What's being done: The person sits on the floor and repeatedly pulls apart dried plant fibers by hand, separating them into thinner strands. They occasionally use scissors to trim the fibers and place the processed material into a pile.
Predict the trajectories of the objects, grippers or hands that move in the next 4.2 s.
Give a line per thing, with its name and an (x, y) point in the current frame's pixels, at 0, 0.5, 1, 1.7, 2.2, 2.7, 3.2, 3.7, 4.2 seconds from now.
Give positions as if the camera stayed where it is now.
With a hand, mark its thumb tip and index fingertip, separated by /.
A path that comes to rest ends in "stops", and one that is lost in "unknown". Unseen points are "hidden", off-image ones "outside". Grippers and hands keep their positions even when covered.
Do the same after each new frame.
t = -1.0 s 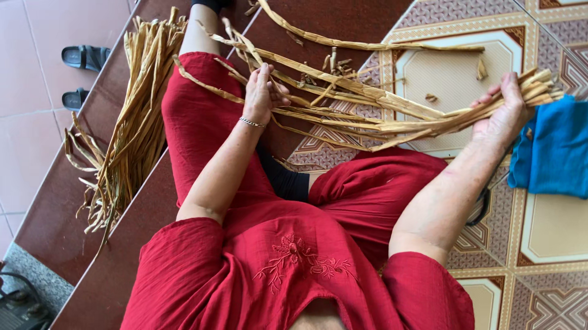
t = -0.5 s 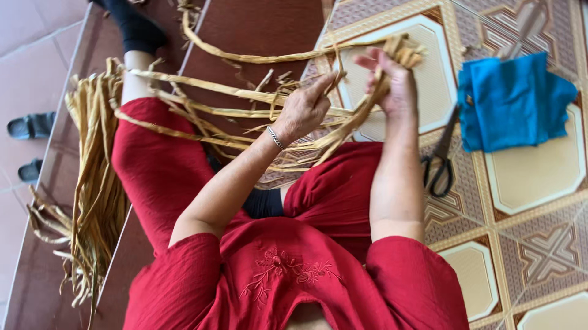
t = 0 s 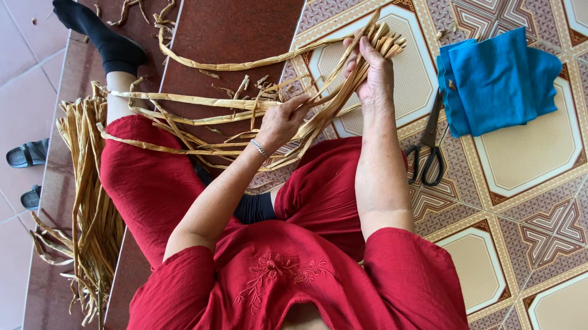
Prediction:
bundle of dried plant fibers: (289, 133) (296, 133) (309, 123) (294, 103) (322, 99) (319, 101) (322, 118) (336, 135) (312, 131)
thin dried fiber strand: (308, 103) (314, 98) (305, 108) (295, 120) (330, 139) (316, 147) hidden hidden hidden
left hand: (308, 106)/(308, 98) (316, 94)/(310, 79) (342, 61)/(340, 65) (329, 107)/(331, 115) (279, 190)/(279, 185) (232, 225)/(225, 230) (198, 158)/(195, 127) (322, 92)/(318, 89) (322, 54)/(316, 60)
right hand: (364, 39)/(357, 36) (357, 41)/(352, 39) (348, 47)/(344, 44) (394, 42)/(387, 44) (430, 45)/(424, 49) (433, 41)/(428, 46) (445, 37)/(435, 41) (445, 54)/(434, 58) (401, 48)/(392, 48)

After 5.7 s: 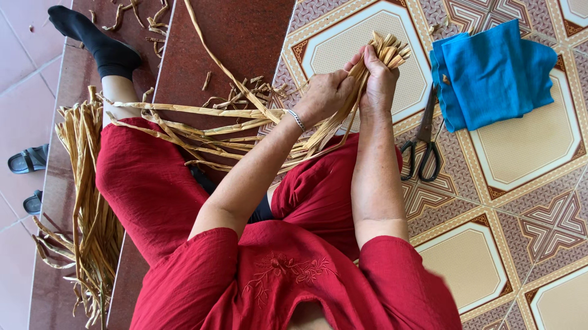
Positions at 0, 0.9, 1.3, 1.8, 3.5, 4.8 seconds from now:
bundle of dried plant fibers: (294, 142) (324, 105) (327, 101) (323, 98) (378, 98) (256, 50)
wide dried fiber strand: (253, 99) (309, 159) (303, 173) (289, 189) hidden hidden
left hand: (352, 78)/(346, 85) (285, 188)/(280, 191) (242, 245)/(237, 247) (207, 294)/(205, 292) (301, 150)/(300, 138) (208, 78)/(201, 61)
right hand: (369, 46)/(362, 51) (426, 38)/(419, 42) (433, 32)/(427, 37) (433, 30)/(428, 36) (531, 5)/(523, 8) outside

